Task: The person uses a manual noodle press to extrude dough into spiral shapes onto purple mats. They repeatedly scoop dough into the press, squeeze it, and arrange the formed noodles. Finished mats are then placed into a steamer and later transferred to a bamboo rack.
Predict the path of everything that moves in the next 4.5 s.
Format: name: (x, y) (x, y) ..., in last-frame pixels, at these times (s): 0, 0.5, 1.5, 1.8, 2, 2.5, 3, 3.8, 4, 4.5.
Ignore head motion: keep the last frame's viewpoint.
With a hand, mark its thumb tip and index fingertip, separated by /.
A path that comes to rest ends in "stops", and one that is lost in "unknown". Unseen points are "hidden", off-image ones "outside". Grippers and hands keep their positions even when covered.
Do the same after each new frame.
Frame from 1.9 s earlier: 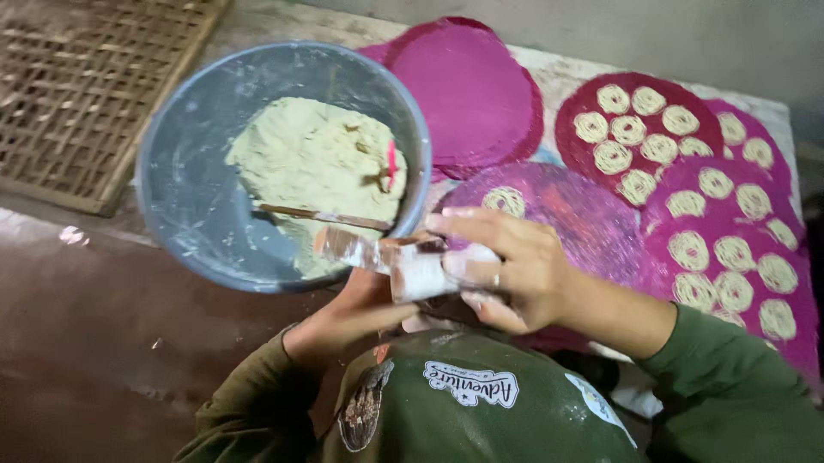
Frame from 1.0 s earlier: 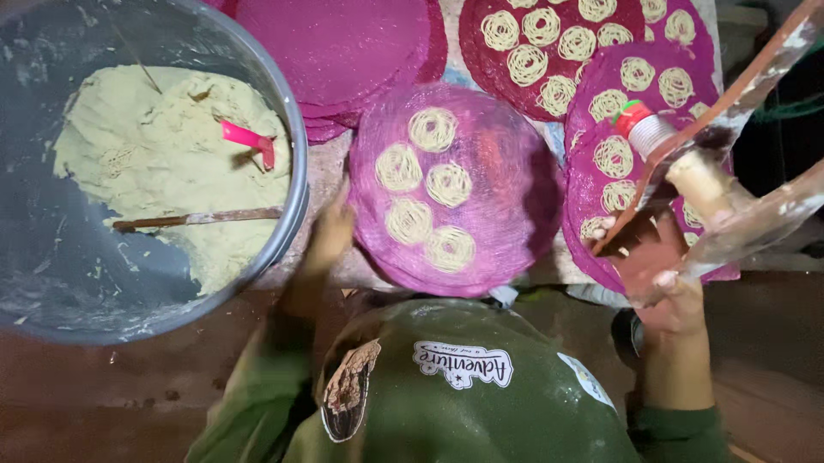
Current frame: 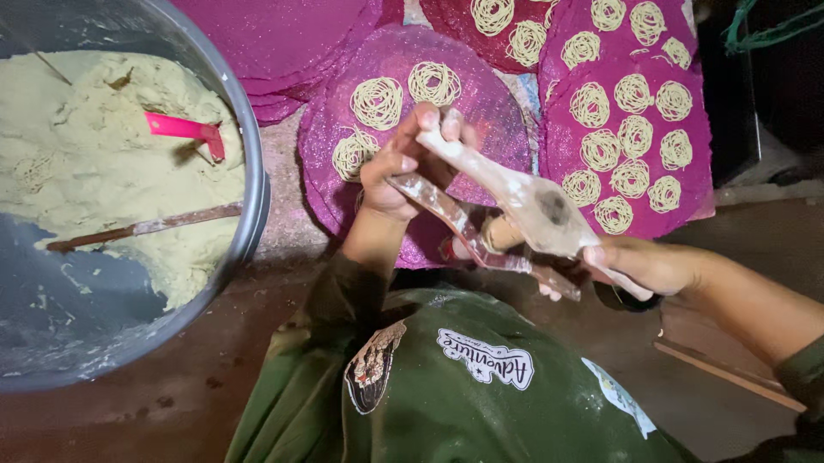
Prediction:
wooden noodle press: (521, 219) (492, 217) (500, 182) (500, 178) (522, 179) (526, 159) (509, 132) (511, 128) (524, 113) (529, 124)
left hand: (414, 166)/(431, 139) (377, 136)/(395, 128) (424, 147)/(445, 175) (425, 182)/(433, 174) (404, 227)/(415, 199) (409, 59)/(439, 73) (400, 45)/(421, 56) (437, 102)/(454, 125) (448, 139)/(436, 109) outside/(456, 9)
right hand: (590, 248)/(582, 283) (552, 236)/(535, 282) (553, 220)/(526, 239) (549, 215)/(521, 228) (574, 221)/(532, 234) (581, 178)/(552, 227) (554, 159)/(556, 197) (555, 157)/(546, 186) (560, 150)/(551, 180) (573, 140)/(548, 188)

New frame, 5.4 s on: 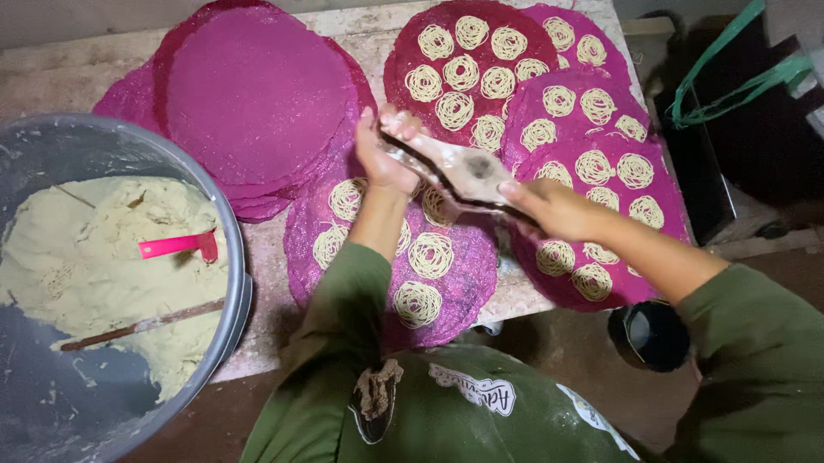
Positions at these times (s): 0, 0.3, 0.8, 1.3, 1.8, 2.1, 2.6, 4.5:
wooden noodle press: (466, 174) (466, 156) (497, 134) (571, 215) (267, 110) (237, 116) stops
metal steamer lid: (801, 51) (801, 51) (801, 51) (801, 51) (801, 51) (801, 51) (801, 51) outside
left hand: (364, 98)/(382, 117) (369, 89)/(415, 90) (419, 175)/(413, 136) (282, 321)/(280, 299) (274, 325)/(252, 297) (261, 342)/(255, 311) unknown
right hand: (505, 185)/(519, 225) (508, 176)/(509, 198) (535, 166)/(532, 194) (576, 261)/(555, 254) (263, 96)/(276, 91) (270, 207)/(270, 162) (549, 399)/(558, 383) outside

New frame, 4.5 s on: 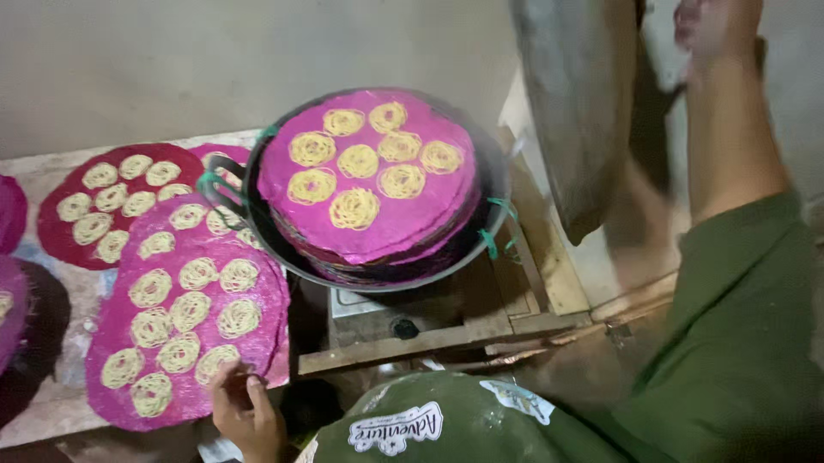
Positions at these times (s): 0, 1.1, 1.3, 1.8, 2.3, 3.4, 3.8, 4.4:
metal steamer lid: (579, 103) (524, 179) (515, 179) (515, 179) (515, 179) (515, 179) hidden hidden
pink mat with nine steamed noodles: (367, 170) (367, 170) (367, 170) (367, 170) (367, 170) (40, 77) outside outside
bamboo tray stack with green cords: (380, 264) (380, 264) (380, 264) (380, 264) (318, 248) outside hidden outside
left hand: (249, 376)/(235, 360) (254, 362)/(245, 346) (257, 353)/(250, 335) (208, 215)/(251, 220) (157, 76)/(169, 88) outside unknown
right hand: outside/(705, 16) (571, 155)/(562, 162) (615, 200)/(612, 195) (528, 264)/(498, 266) (518, 239)/(517, 232) unknown

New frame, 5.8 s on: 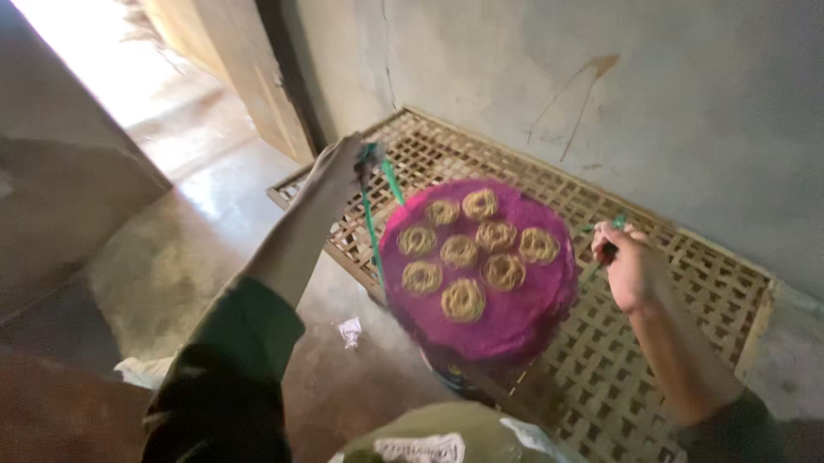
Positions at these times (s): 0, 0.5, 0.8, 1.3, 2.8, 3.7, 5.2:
pink mat with nine steamed noodles: (476, 268) (457, 258) (457, 258) (457, 258) (441, 213) (370, 144) (370, 144)
round woven bamboo tray: hidden hidden hidden hidden (455, 293) (477, 286) (626, 407)
bamboo tray stack with green cords: (470, 347) (424, 305) (400, 311) (400, 311) hidden hidden hidden
left hand: (361, 121)/(378, 138) (331, 153)/(342, 154) (319, 231)/(327, 222) (391, 244)/(403, 231) (372, 170)/(387, 164) (396, 248)/(408, 245) (380, 256)/(390, 226)
right hand: (607, 220)/(603, 230) (679, 333)/(678, 337) (578, 448)/outside (534, 323)/(557, 322) (521, 164)/(527, 170) (517, 350)/(550, 385) (406, 330)/(453, 324)

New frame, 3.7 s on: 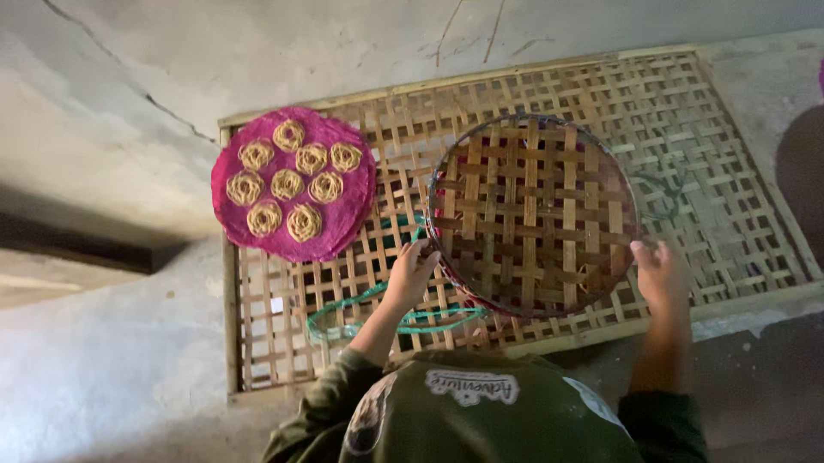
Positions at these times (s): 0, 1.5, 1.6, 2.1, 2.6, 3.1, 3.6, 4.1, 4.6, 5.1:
pink mat with ten steamed noodles: hidden (528, 231) (528, 231) (528, 231) (528, 231) (528, 231) (528, 231) (515, 201) (503, 201) (333, 191)
round woven bamboo tray: (533, 215) (691, 194) stops
orange spacer cup: hidden (584, 287) (588, 287) (529, 127) (555, 289) (810, 284) (815, 266) (821, 247) stops
blue spacer cup: hidden (528, 145) (528, 145) (529, 220) (530, 299) (780, 278) hidden hidden hidden hidden
pink spacer cup: hidden (425, 266) (422, 256) (427, 263) (511, 284) hidden hidden hidden hidden hidden
left hand: (438, 254)/(432, 240) (435, 275)/(414, 242) (426, 269)/(414, 244) (443, 278)/(411, 234) (501, 292)/(512, 242) (464, 255)/(450, 229) (420, 239)/(396, 224) (410, 199)/(390, 183) (412, 163)/(404, 155) (234, 188)/(231, 185)
right hand: (627, 231)/(652, 230) (552, 305)/(589, 264) (558, 296)/(587, 260) (505, 132)/(533, 88) (516, 312)/(530, 262) (771, 264)/(813, 264) outside (568, 197)/(588, 182) (582, 192)/(590, 188) (406, 152)/(414, 148)

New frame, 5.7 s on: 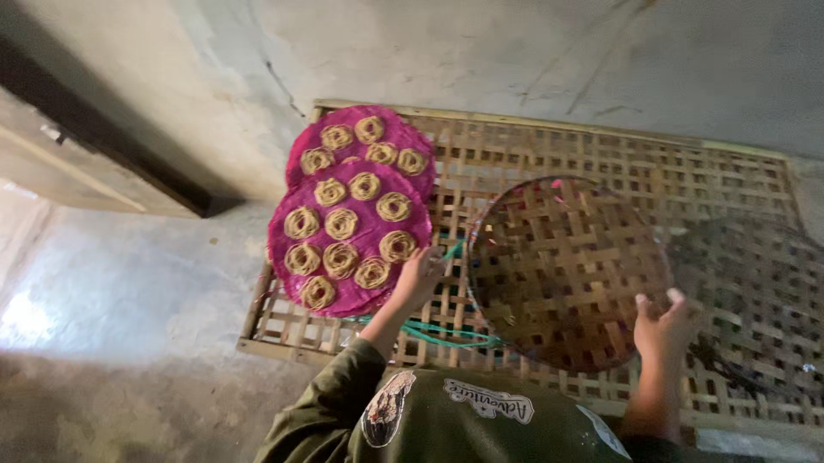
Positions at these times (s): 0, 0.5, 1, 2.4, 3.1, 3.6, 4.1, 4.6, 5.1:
red mat with steamed noodles: hidden (545, 285) (545, 285) (545, 285) (545, 285) (554, 274) (559, 270) (365, 249) (318, 276)
round woven bamboo tray: (569, 273) (657, 271) (744, 305) stops
purple spacer cup: hidden hidden (610, 348) outside outside outside outside hidden hidden
left hand: (445, 257)/(444, 241) (508, 262)/(499, 240) (481, 282)/(458, 247) (548, 334)/(551, 280) (482, 257)/(472, 228) (480, 242)/(468, 230) (479, 237)/(472, 225) (279, 225)/(276, 215) (338, 264)/(335, 244)
right hand: (631, 280)/(670, 272) (791, 337)/(778, 337) (721, 359)/(776, 362) (793, 391)/outside (742, 303)/(758, 289) (630, 255)/(637, 250) (628, 237)/(637, 231) (440, 215)/(439, 198) (557, 264)/(575, 244)

